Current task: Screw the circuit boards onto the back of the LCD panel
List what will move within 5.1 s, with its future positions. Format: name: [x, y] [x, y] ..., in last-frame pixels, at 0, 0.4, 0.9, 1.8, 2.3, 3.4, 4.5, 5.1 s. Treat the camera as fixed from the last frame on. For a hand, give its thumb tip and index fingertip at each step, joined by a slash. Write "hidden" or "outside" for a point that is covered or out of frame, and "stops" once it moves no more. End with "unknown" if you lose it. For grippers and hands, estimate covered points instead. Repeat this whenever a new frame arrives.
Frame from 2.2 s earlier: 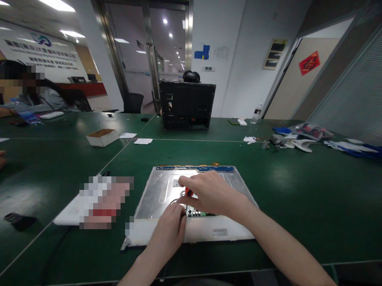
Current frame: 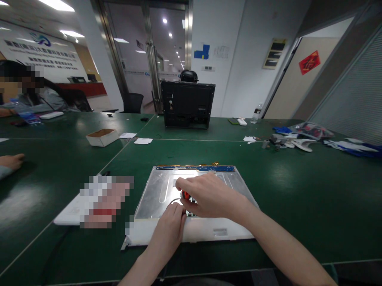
orange and black screwdriver: [186, 195] [185, 196] [184, 198] [187, 195] [186, 195] [187, 194] [220, 173] [221, 173]
left hand: [183, 214]/[189, 211] [183, 214]/[190, 210] [181, 214]/[188, 211] [183, 215]/[189, 211] [183, 216]/[189, 211] [182, 215]/[189, 210] [180, 207]/[180, 203] [183, 180]/[184, 181]
right hand: [186, 199]/[182, 192] [186, 200]/[180, 194] [188, 201]/[181, 196] [183, 201]/[182, 191] [186, 199]/[181, 192] [187, 197]/[180, 190] [219, 177]/[225, 173] [223, 170]/[225, 172]

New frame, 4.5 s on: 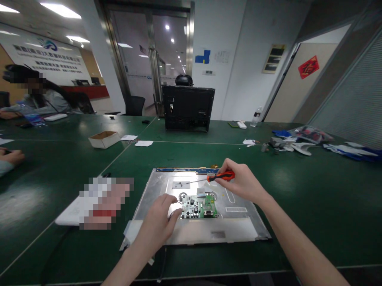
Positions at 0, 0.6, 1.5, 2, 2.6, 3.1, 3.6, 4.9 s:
orange and black screwdriver: [217, 176] [220, 176] [222, 177] [225, 169] [225, 174] [221, 159] [226, 163] [226, 167]
left hand: [178, 209]/[178, 205] [182, 182]/[183, 184] [186, 179]/[186, 181] [211, 189]/[214, 190] [215, 195]/[215, 195] [216, 198]/[215, 196] [214, 196]/[215, 195] [207, 189]/[208, 189]
right hand: [216, 180]/[222, 176] [221, 174]/[223, 175] [225, 175]/[226, 177] [233, 170]/[235, 173] [229, 172]/[231, 176] [224, 163]/[228, 161] [234, 159]/[233, 160] [233, 161]/[233, 160]

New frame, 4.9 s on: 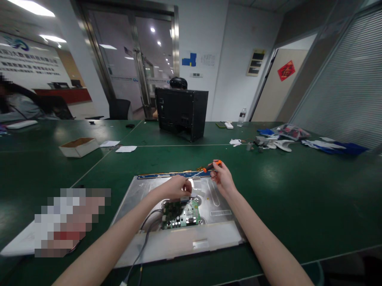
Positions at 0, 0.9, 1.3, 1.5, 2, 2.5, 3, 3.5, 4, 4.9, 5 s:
orange and black screwdriver: [208, 169] [209, 168] [216, 172] [195, 184] [193, 191] [193, 191] [194, 190] [199, 183] [211, 174] [215, 182] [216, 180]
left hand: [189, 194]/[190, 195] [189, 196]/[190, 195] [187, 198]/[187, 194] [186, 199]/[186, 195] [185, 199]/[186, 195] [185, 199]/[186, 195] [185, 199]/[186, 195] [191, 195]/[191, 192] [194, 191]/[195, 194] [196, 201]/[200, 199] [197, 200]/[199, 199]
right hand: [213, 163]/[215, 162] [215, 162]/[216, 161] [215, 163]/[217, 161] [194, 190]/[196, 187] [190, 200]/[190, 197] [190, 200]/[190, 199] [192, 199]/[192, 199] [195, 190]/[196, 191] [204, 165]/[202, 170] [214, 164]/[210, 169] [215, 163]/[211, 169]

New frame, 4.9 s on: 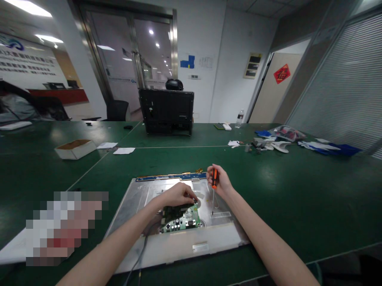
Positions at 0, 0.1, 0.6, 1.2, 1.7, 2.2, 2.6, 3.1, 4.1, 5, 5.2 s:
orange and black screwdriver: [214, 184] [215, 182] [214, 181] [208, 173] [205, 173] [199, 179] [198, 180] stops
right hand: [213, 165]/[210, 171] [214, 165]/[211, 171] [215, 165]/[211, 171] [213, 163]/[213, 166] [202, 176]/[210, 158] [197, 185]/[199, 166] [196, 187]/[197, 169] stops

